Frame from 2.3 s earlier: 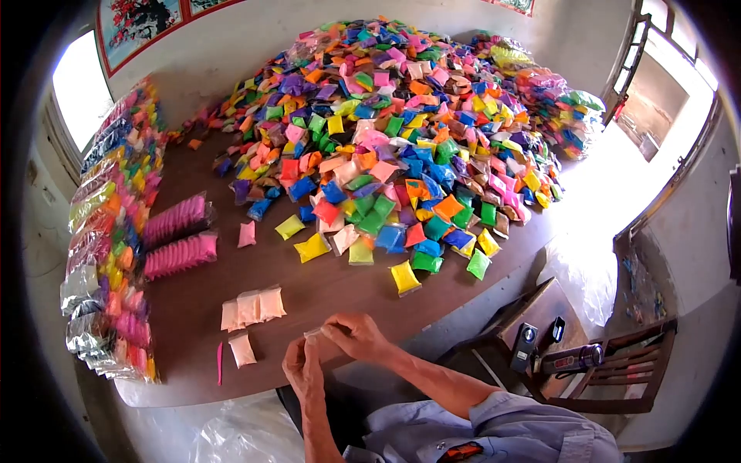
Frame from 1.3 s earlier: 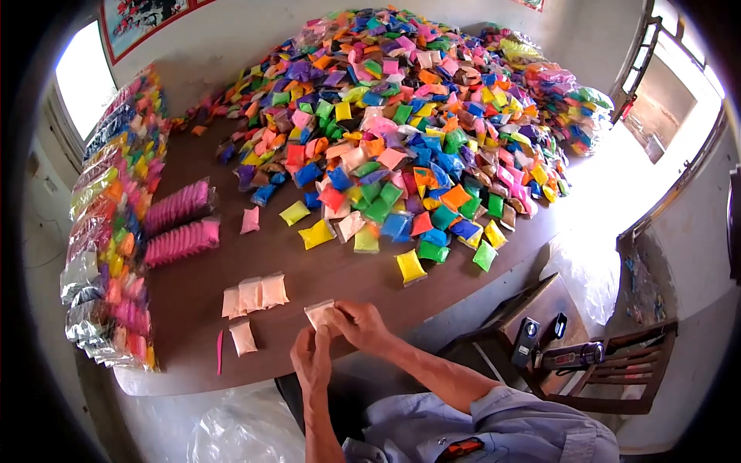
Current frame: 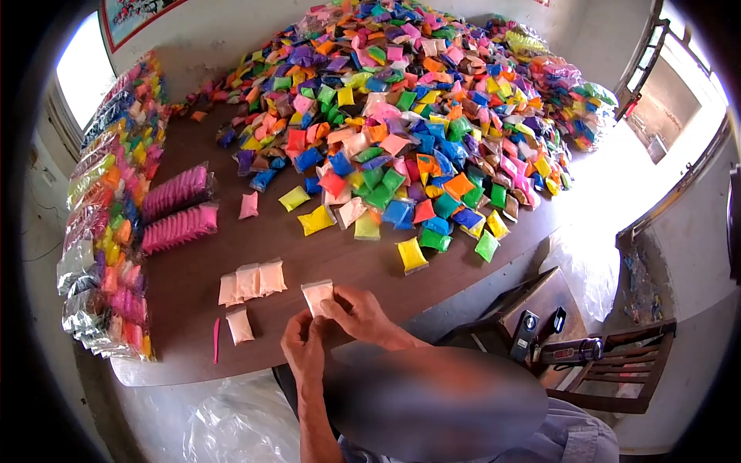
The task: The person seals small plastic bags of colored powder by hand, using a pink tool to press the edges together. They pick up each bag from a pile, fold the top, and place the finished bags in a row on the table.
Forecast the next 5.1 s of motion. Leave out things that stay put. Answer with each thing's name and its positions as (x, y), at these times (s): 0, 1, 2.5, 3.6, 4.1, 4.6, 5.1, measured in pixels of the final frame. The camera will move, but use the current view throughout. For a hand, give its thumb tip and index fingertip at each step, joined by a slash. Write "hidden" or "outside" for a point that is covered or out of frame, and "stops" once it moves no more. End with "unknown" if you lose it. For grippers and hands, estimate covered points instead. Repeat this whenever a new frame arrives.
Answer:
small peach powder bag: (318, 299) (324, 321) (325, 324) (322, 305) (322, 303) (329, 302) (328, 303)
left hand: (317, 317)/(313, 311) (315, 316)/(319, 321) (313, 317)/(317, 324) (314, 316)/(316, 312) (318, 318)/(317, 312) (342, 347)/(333, 336) (343, 356)/(345, 351)

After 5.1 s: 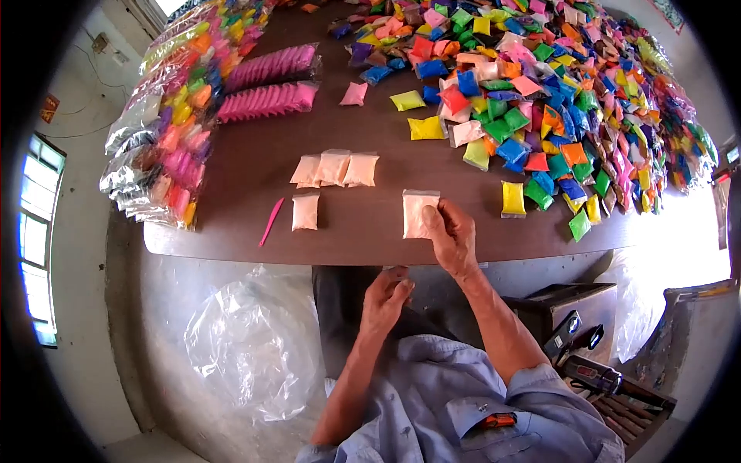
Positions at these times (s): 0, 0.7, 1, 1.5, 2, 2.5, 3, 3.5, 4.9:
small peach powder bag: (419, 214) (447, 202) (451, 197) (457, 193) (458, 191) (457, 193) (457, 193) (451, 193) (459, 188)
left hand: (405, 279)/(409, 274) (463, 331)/(466, 318) (419, 271)/(407, 246) (454, 315)/(452, 294) (378, 277)/(390, 256) (348, 283)/(384, 269) (329, 291)/(371, 275) (324, 283)/(359, 263) (406, 233)/(403, 228)
right hand: (425, 211)/(421, 217) (463, 193)/(447, 196) (466, 189)/(453, 198) (471, 188)/(460, 199) (473, 185)/(456, 192) (471, 188)/(457, 196) (473, 187)/(456, 191) (468, 193)/(452, 185) (476, 183)/(455, 171)

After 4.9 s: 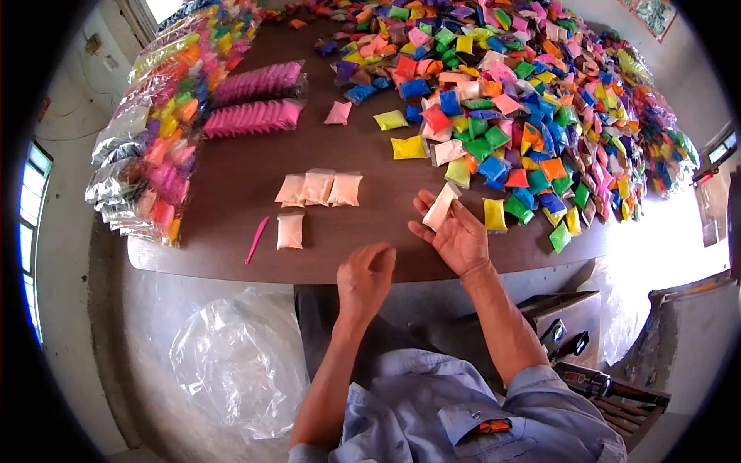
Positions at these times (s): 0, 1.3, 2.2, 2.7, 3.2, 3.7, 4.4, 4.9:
small peach powder bag: (441, 206) (418, 284) (428, 372) (430, 382) (490, 338) (514, 295) (455, 280) (402, 281)
left hand: (391, 252)/(387, 246) (392, 275)/(395, 268) (400, 323)/(403, 317) (405, 329)/(407, 323) (411, 319)/(410, 317) (377, 298)/(381, 292) (375, 303)/(383, 304) (387, 278)/(388, 274)
right hand: (458, 201)/(438, 190) (421, 273)/(408, 274) (436, 364)/(424, 369) (439, 372)/(427, 376) (500, 328)/(486, 340) (516, 280)/(507, 295) (464, 259)/(449, 269) (408, 272)/(401, 270)

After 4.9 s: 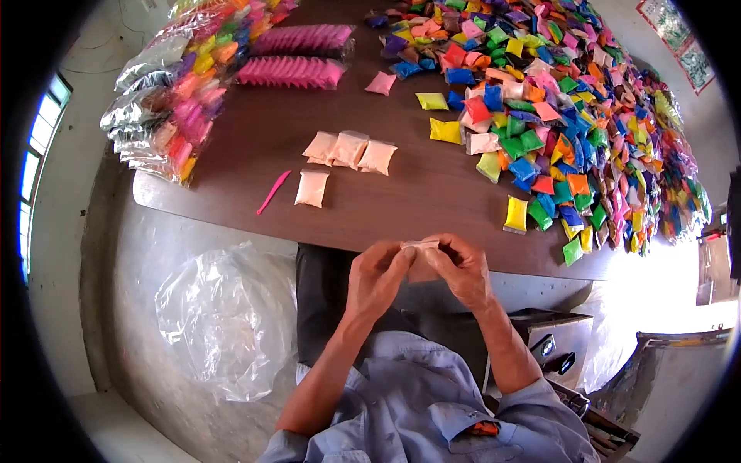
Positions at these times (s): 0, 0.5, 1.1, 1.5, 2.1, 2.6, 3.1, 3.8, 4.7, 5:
small peach powder bag: (421, 259) (419, 232) (420, 227) (419, 220) (420, 212) (425, 208) (426, 213) (417, 228) stops
left hand: (408, 253)/(407, 250) (409, 217)/(407, 217) (415, 215)/(404, 225) (418, 221)/(408, 229) (419, 219)/(414, 225) (421, 222)/(412, 233) (419, 223)/(410, 230) (414, 225)/(401, 233) (404, 217)/(403, 222) (405, 214)/(406, 223)
right hand: (429, 250)/(422, 248) (428, 213)/(423, 217) (433, 204)/(429, 212) (436, 203)/(430, 212) (437, 205)/(430, 217) (437, 205)/(433, 214) (435, 207)/(432, 215) (430, 215)/(424, 217) (421, 218)/(420, 220) (431, 214)/(427, 217)

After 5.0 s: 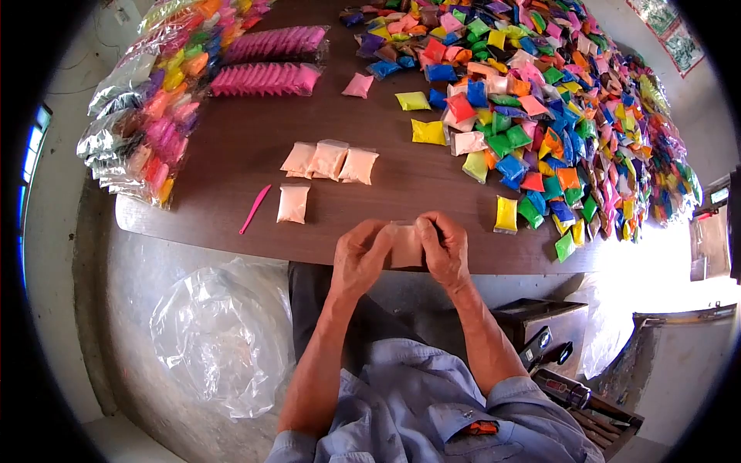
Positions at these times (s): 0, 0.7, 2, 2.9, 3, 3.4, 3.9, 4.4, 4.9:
small peach powder bag: (404, 244) (402, 242) (411, 216) (407, 229) (407, 233) (402, 240) (400, 246) (399, 249) (401, 239)
left hand: (391, 227)/(393, 234) (394, 230)/(390, 244) (409, 236)/(397, 244) (398, 236)/(391, 240) (399, 235)/(392, 240) (400, 235)/(389, 247) (393, 231)/(394, 236) (395, 235)/(394, 237) (390, 229)/(392, 235)

